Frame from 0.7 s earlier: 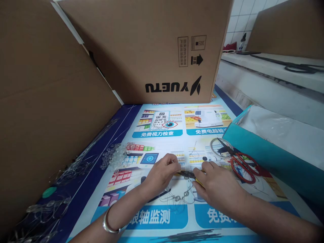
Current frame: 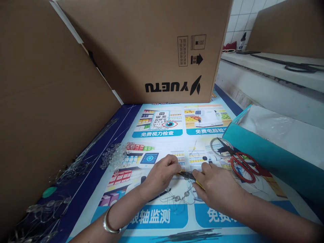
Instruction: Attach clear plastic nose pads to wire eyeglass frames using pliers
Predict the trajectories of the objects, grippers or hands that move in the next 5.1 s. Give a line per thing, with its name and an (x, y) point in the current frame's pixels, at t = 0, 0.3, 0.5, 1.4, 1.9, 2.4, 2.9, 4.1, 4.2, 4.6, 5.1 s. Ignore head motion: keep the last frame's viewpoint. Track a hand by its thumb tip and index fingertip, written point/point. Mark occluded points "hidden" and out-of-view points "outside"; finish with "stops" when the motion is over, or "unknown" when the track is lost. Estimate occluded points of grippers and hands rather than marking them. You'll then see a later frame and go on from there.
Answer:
yellow-handled needle-nose pliers: (193, 176) (193, 176) (193, 176) (193, 177) (193, 177) (193, 178) (193, 178) (196, 172) stops
right hand: (197, 182)/(195, 176) (197, 184)/(195, 176) (197, 184)/(195, 176) (196, 183)/(196, 177) (196, 183)/(196, 178) (196, 186)/(195, 176) (196, 183)/(195, 175) (197, 177)/(197, 172) stops

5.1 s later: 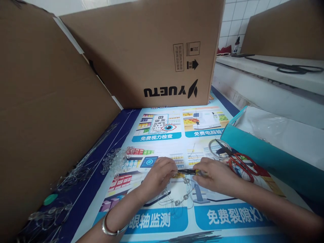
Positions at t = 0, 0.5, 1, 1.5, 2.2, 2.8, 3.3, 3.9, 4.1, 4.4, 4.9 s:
yellow-handled needle-nose pliers: (195, 172) (194, 174) (198, 175) (198, 176) (198, 175) (197, 180) (198, 180) (199, 182) (199, 183) (199, 184) (200, 186)
wire frame with clear plastic pieces: (178, 192) (178, 191) (182, 191) (181, 190) (181, 192) (183, 194) (184, 195) (184, 197) (184, 197) (185, 199) (186, 200)
left hand: (174, 171)/(178, 173) (174, 171)/(178, 174) (175, 174)/(179, 175) (173, 174)/(180, 175) (175, 176)/(180, 176) (174, 179)/(180, 180) (176, 183)/(181, 185) (177, 187)/(181, 188) (178, 189)/(182, 189) (178, 190)/(183, 191) (179, 193)/(184, 193)
right hand: (195, 177)/(195, 172) (196, 178)/(197, 175) (201, 179)/(202, 176) (201, 181)/(200, 174) (202, 183)/(198, 171) (201, 186)/(198, 177) (202, 186)/(200, 179) (204, 187)/(202, 180) (204, 188)/(202, 181) (204, 188)/(203, 182) (204, 189)/(205, 185)

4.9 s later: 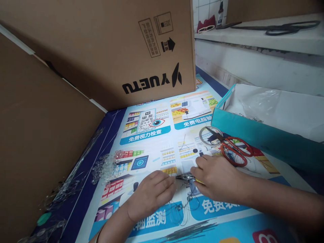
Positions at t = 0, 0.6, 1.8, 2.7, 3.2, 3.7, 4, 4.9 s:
yellow-handled needle-nose pliers: (192, 178) (192, 182) (192, 178) (197, 173) (194, 194) (201, 190) (206, 188) (200, 182)
wire frame with clear plastic pieces: (179, 195) (179, 197) (179, 196) (173, 191) (173, 194) (175, 197) (176, 197) (175, 194)
left hand: (171, 189)/(176, 188) (173, 191)/(178, 189) (168, 187)/(175, 186) (171, 169)/(174, 172) (171, 171)/(172, 173) (172, 173)/(172, 178) (172, 175)/(173, 177) (172, 174)/(177, 174)
right hand: (195, 181)/(197, 177) (194, 185)/(197, 182) (196, 181)/(197, 177) (201, 178)/(202, 173) (201, 201)/(196, 191) (208, 198)/(203, 187) (211, 194)/(208, 184) (204, 188)/(203, 181)

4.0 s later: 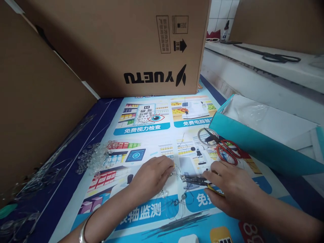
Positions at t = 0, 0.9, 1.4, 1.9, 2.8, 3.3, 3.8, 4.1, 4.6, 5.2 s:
yellow-handled needle-nose pliers: (204, 182) (198, 177) (194, 175) (191, 174) (196, 177) (196, 176) stops
right hand: (208, 187)/(205, 179) (202, 181)/(200, 176) (197, 180)/(195, 174) (198, 177)/(194, 174) (201, 181)/(199, 176) (199, 180)/(197, 174) (200, 179)/(197, 174) (199, 179)/(195, 172) (200, 181)/(195, 174) (200, 182)/(195, 174)

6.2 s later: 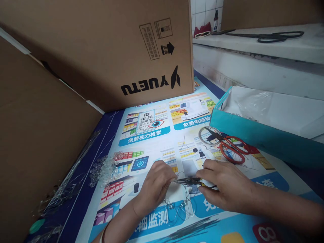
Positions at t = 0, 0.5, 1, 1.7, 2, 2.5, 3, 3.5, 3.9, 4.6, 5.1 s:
yellow-handled needle-nose pliers: (196, 182) (197, 182) (197, 182) (197, 182) (197, 182) (197, 182) (196, 182) (198, 189) stops
left hand: (172, 179)/(177, 178) (172, 180)/(177, 179) (173, 181)/(179, 180) (173, 183)/(179, 180) (173, 183)/(179, 180) (173, 183)/(179, 181) (170, 182)/(175, 180) (165, 187)/(168, 187) (168, 188)/(168, 192) (170, 191)/(170, 194) (170, 189)/(172, 193)
right hand: (203, 187)/(198, 180) (203, 188)/(200, 181) (202, 188)/(199, 182) (203, 188)/(200, 183) (203, 187)/(200, 182) (202, 187)/(200, 182) (204, 189)/(199, 181) (204, 197)/(198, 187) (205, 199)/(200, 189) (206, 197)/(200, 188) (205, 196)/(201, 188)

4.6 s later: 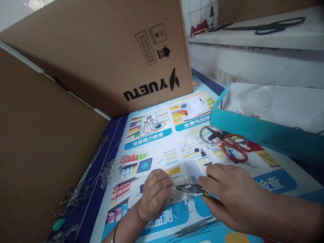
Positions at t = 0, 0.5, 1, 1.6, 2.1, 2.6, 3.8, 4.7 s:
yellow-handled needle-nose pliers: (199, 189) (200, 188) (199, 188) (200, 190) (198, 183) (197, 183) (198, 187) (198, 170)
wire frame with clear plastic pieces: (179, 195) (179, 195) (179, 196) (179, 196) (178, 194) (173, 187) (174, 190) (164, 190)
left hand: (171, 191)/(172, 194) (171, 189)/(173, 193) (167, 185)/(169, 189) (170, 190)/(171, 194) (170, 183)/(174, 184) (171, 168)/(175, 170) (168, 168)/(173, 159) (159, 179)/(163, 175)
right hand: (206, 196)/(201, 188) (205, 195)/(202, 188) (206, 197)/(202, 187) (206, 197)/(202, 189) (204, 188)/(201, 182) (202, 190)/(198, 183) (203, 193)/(199, 184) (202, 175)/(197, 165)

